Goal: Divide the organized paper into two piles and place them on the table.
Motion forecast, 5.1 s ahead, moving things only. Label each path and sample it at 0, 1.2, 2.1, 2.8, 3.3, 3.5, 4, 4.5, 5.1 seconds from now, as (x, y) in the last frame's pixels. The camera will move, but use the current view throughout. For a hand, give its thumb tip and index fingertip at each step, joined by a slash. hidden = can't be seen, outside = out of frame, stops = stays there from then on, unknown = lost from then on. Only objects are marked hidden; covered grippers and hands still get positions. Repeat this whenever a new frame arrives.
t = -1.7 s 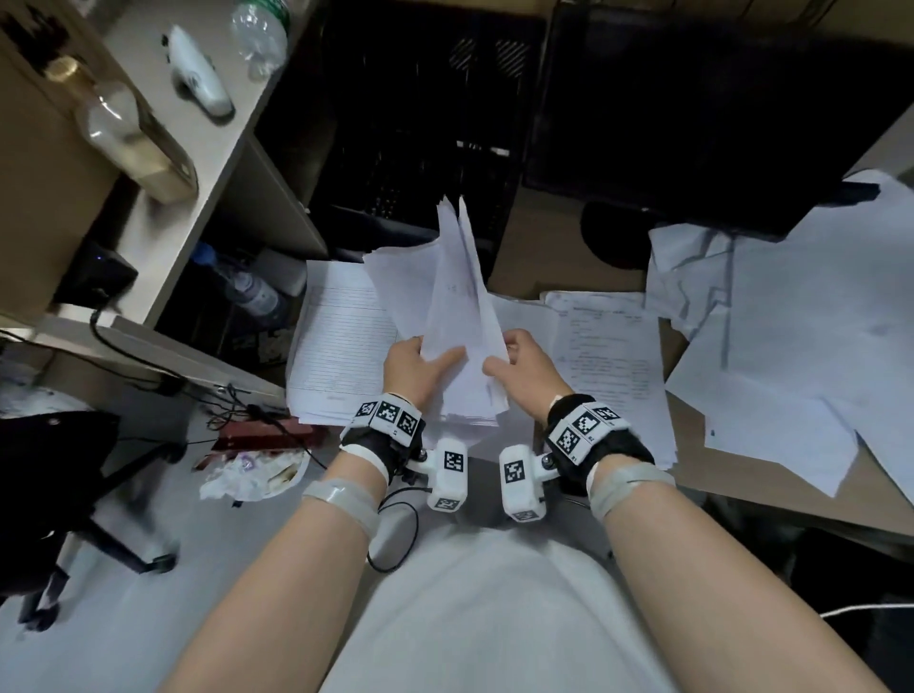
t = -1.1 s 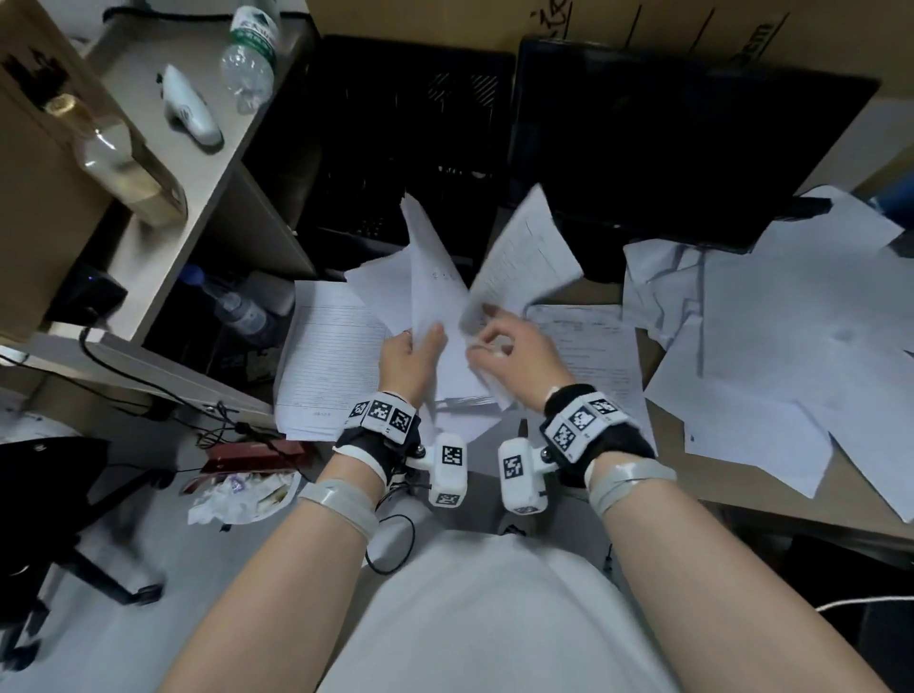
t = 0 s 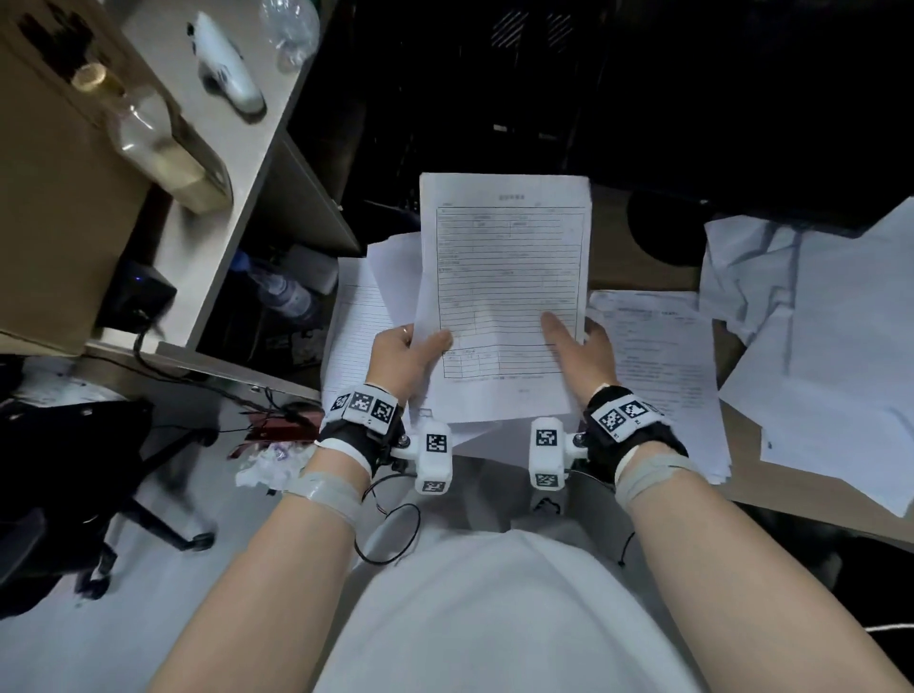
bundle of white papers: (406, 286) (319, 273) (458, 287) (523, 282) (516, 295) (528, 295) (598, 303) (583, 333) (605, 323)
sheet with printed table: (503, 296) (419, 334) (381, 341) stops
sheet with printed paragraphs: hidden hidden hidden hidden (597, 316) (608, 313) (663, 369) (636, 376) (656, 377)
left hand: (450, 331)/(446, 343) (328, 315)/(329, 333) (476, 333)/(471, 324) (554, 334)/(530, 321) (511, 341)/(513, 332) (524, 335)/(526, 330) (599, 343)/(605, 349) (591, 369)/(591, 372) (600, 344)/(604, 374)
right hand: (546, 314)/(573, 316) (413, 346)/(437, 345) (490, 324)/(491, 312) (554, 349)/(549, 329) (615, 354)/(605, 366) (631, 357)/(623, 367) (767, 405)/(754, 409) (722, 404)/(713, 405) (683, 378)/(678, 363)

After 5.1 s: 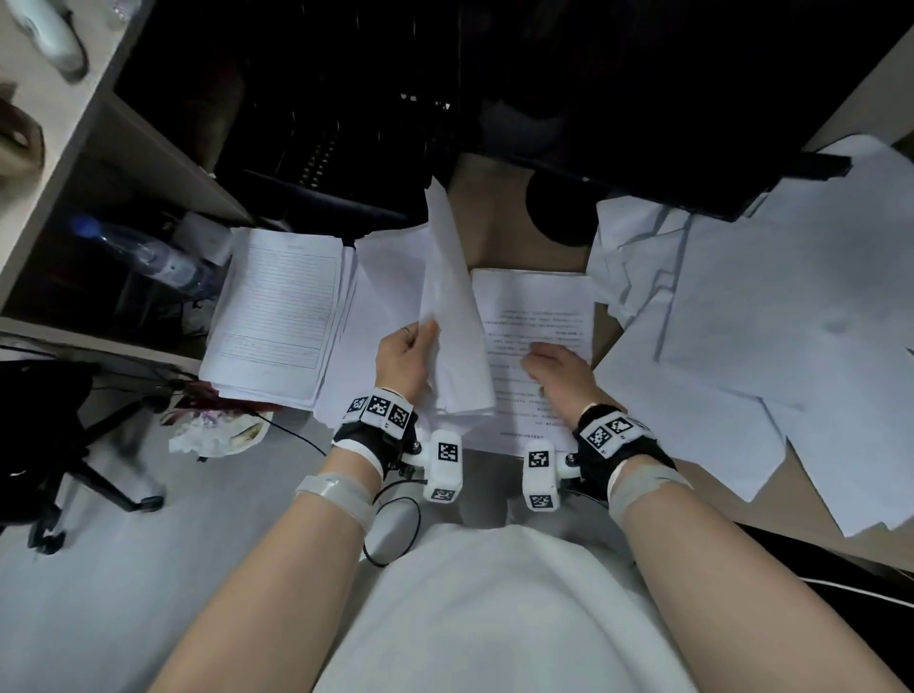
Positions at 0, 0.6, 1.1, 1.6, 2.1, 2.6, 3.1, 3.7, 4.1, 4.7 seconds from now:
bundle of white papers: (434, 300) (441, 317) (341, 323) (272, 297) (302, 256) (286, 239) (277, 232) (276, 241) (266, 241) (188, 265)
sheet with printed paragraphs: (531, 357) (533, 336) stops
blank white sheet: hidden (519, 337) (395, 328) (350, 330) (129, 376) stops
faintly printed sheet: hidden hidden hidden hidden hidden hidden hidden (352, 251) (371, 237) (346, 288)
left hand: (432, 321)/(429, 351) (432, 342)/(437, 368) (330, 338)/(326, 372) (270, 312)/(257, 342) (290, 270)/(314, 311) (286, 254)/(308, 274) (280, 246)/(309, 284) (290, 281)/(298, 284) (276, 290)/(285, 286) (219, 318)/(211, 332)
right hand: (524, 358)/(531, 344) (540, 359)/(539, 372) (484, 351)/(490, 370) (432, 382)/(459, 379) (318, 311)/(349, 272) (286, 330)/(336, 261) (297, 289)/(318, 259) (380, 260)/(373, 271) (402, 282)/(403, 301) (373, 327)/(386, 339)

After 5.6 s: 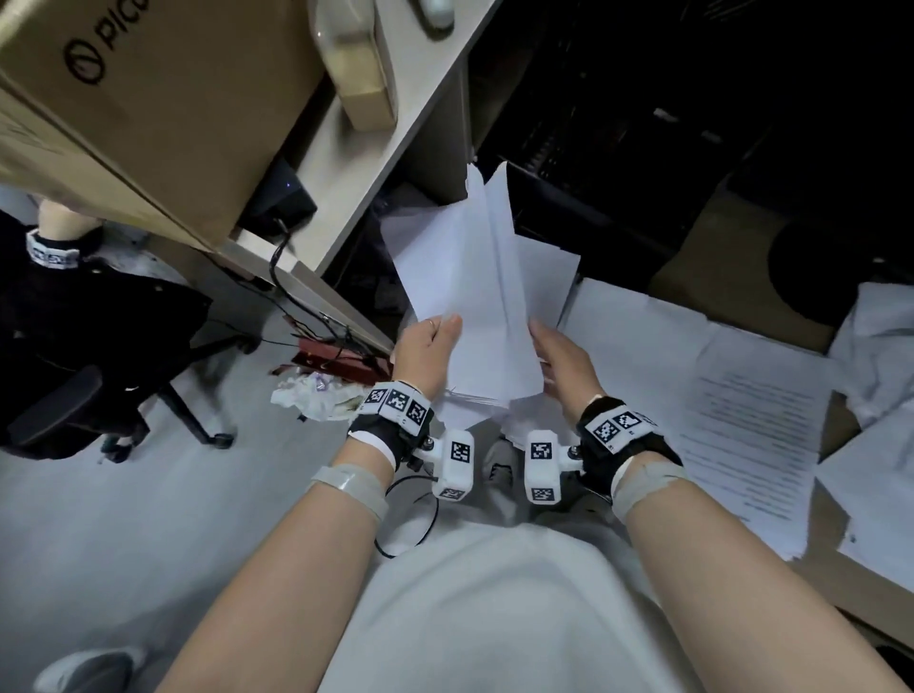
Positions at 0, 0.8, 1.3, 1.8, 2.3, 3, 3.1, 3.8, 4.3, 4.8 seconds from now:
bundle of white papers: (457, 286) (537, 338) (552, 307) (562, 313) (584, 310) (570, 302) (564, 297) (553, 310) (565, 293) (557, 302)
blank white sheet: (511, 286) (666, 408) (736, 407) (775, 397) (775, 397) (775, 397) (775, 397) hidden hidden hidden
blank white sheet: hidden hidden hidden hidden hidden (655, 336) (653, 333) (665, 360) stops
left hand: (457, 317)/(438, 345) (523, 358)/(510, 380) (532, 331)/(515, 355) (542, 336)/(533, 367) (565, 330)/(570, 355) (553, 350)/(559, 353) (545, 345)/(550, 351) (540, 314)/(534, 349) (555, 298)/(573, 326) (561, 346)/(571, 345)
right hand: (531, 327)/(525, 333) (588, 380)/(588, 397) (665, 420)/(683, 419) (645, 408)/(681, 381) (597, 361)/(617, 334) (627, 360)/(624, 372) (632, 381)/(625, 392) (612, 367)/(628, 349) (561, 380)/(595, 319) (580, 365)/(592, 328)

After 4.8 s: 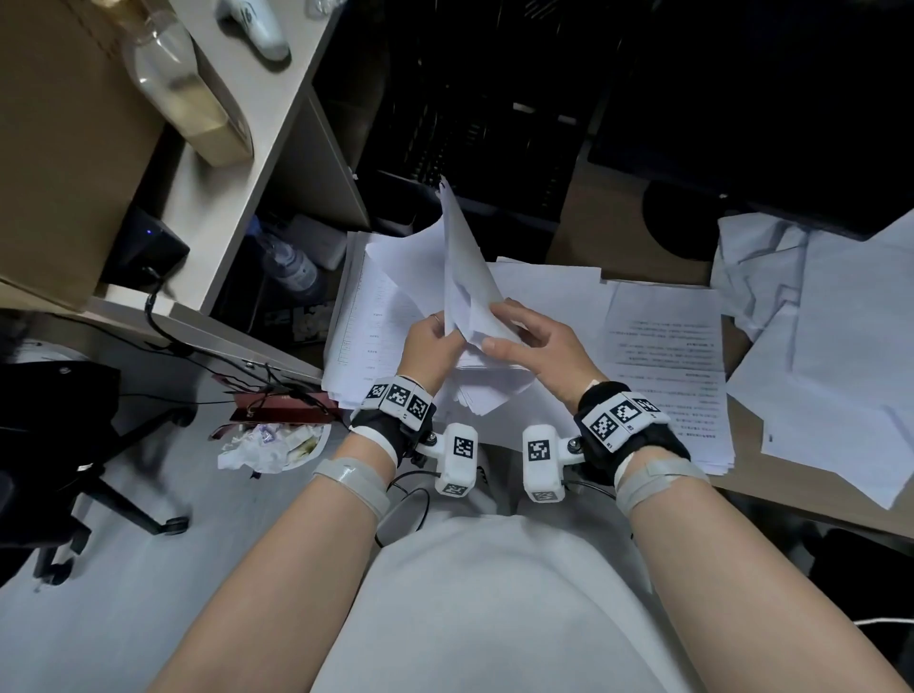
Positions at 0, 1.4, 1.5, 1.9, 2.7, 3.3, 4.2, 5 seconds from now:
bundle of white papers: (454, 289) (379, 288) (335, 281) (324, 298) (449, 279) (439, 282) (437, 295) (451, 308)
sheet with printed form: hidden (477, 315) (452, 310) (423, 317) (366, 319) stops
blank white sheet: hidden hidden hidden hidden (517, 286) (537, 341) (567, 305) hidden
blank white sheet: hidden hidden hidden hidden hidden hidden (497, 291) (560, 327)
left hand: (470, 329)/(479, 326) (389, 334)/(387, 337) (358, 332)/(347, 341) (337, 346)/(341, 365) (437, 309)/(441, 334) (424, 311)/(429, 330) (423, 325)/(437, 336) (437, 326)/(447, 351)
right hand: (484, 341)/(492, 305) (534, 373)/(550, 372) (507, 372)/(516, 372) (434, 361)/(450, 360) (535, 338)/(557, 353) (591, 384)/(598, 389) (531, 346)/(543, 359) (546, 365)/(576, 347)

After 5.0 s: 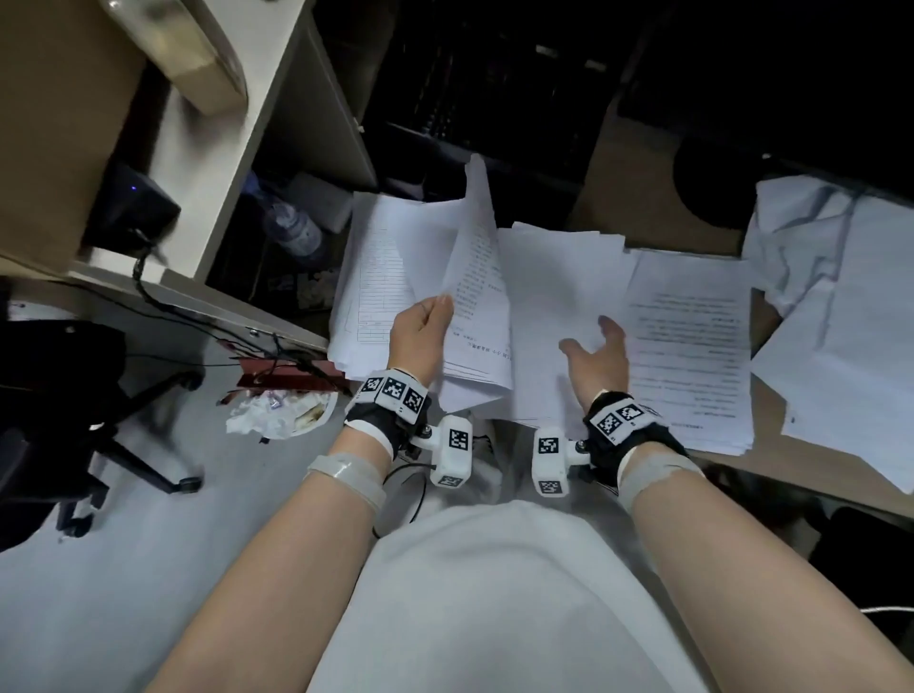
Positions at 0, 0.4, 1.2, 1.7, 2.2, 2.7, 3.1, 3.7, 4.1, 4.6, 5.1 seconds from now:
bundle of white papers: (464, 279) (471, 270) (422, 239) (421, 241) (463, 355) (367, 259) (425, 261) (594, 236) (625, 254) (700, 247) (744, 221)
printed sheet with handwritten notes: (483, 286) (488, 263) (576, 229) (469, 233) (451, 215) (482, 257) (522, 295) (704, 358) (679, 340) (691, 326) (691, 326)
left hand: (449, 298)/(459, 324) (453, 280)/(481, 306) (442, 292)/(448, 308) (476, 288)/(479, 287) (450, 290)/(452, 290) (431, 319)/(425, 329) (448, 323)/(440, 343) (597, 293)/(589, 294) (631, 309)/(620, 316) (717, 266)/(716, 304) (800, 271)/(737, 274)
right hand: (563, 340)/(595, 322) (482, 340)/(507, 278) (643, 283)/(626, 288) (509, 338)/(499, 280) (542, 296)/(529, 294) (542, 314)/(542, 326) (571, 341)/(578, 368) (772, 427)/(771, 412) (749, 388)/(751, 385) (738, 296)/(721, 252) (792, 323)/(758, 272)

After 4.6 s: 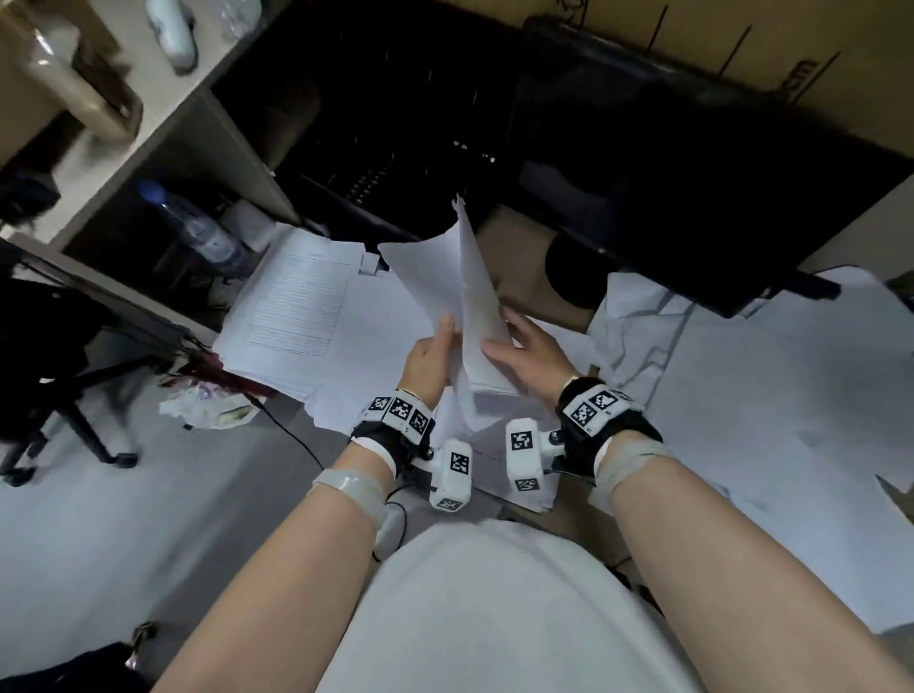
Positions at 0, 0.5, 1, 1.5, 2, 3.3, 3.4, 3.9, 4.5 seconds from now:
bundle of white papers: (460, 300) (472, 282) (468, 290) (371, 308) (286, 300) (322, 267) (321, 262) (323, 260) (307, 266)
blank white sheet: hidden (507, 314) (549, 306) (451, 358) (383, 357) (339, 291) stops
blank white sheet: hidden hidden hidden hidden hidden (356, 279) (360, 275) (342, 270) (378, 298)
left hand: (456, 314)/(477, 352) (511, 330)/(493, 329) (470, 328)/(469, 352) (370, 348)/(366, 366) (283, 326)/(293, 333) (321, 301)/(326, 287) (317, 295)/(324, 283) (318, 280)/(330, 286) (293, 288)/(305, 295)
right hand: (482, 345)/(496, 312) (488, 368)/(494, 328) (572, 348)/(579, 367) (487, 399)/(494, 411) (422, 419)/(427, 424) (347, 311)/(350, 337) (363, 320)/(354, 338) (318, 306)/(333, 325) (396, 352)/(397, 370)

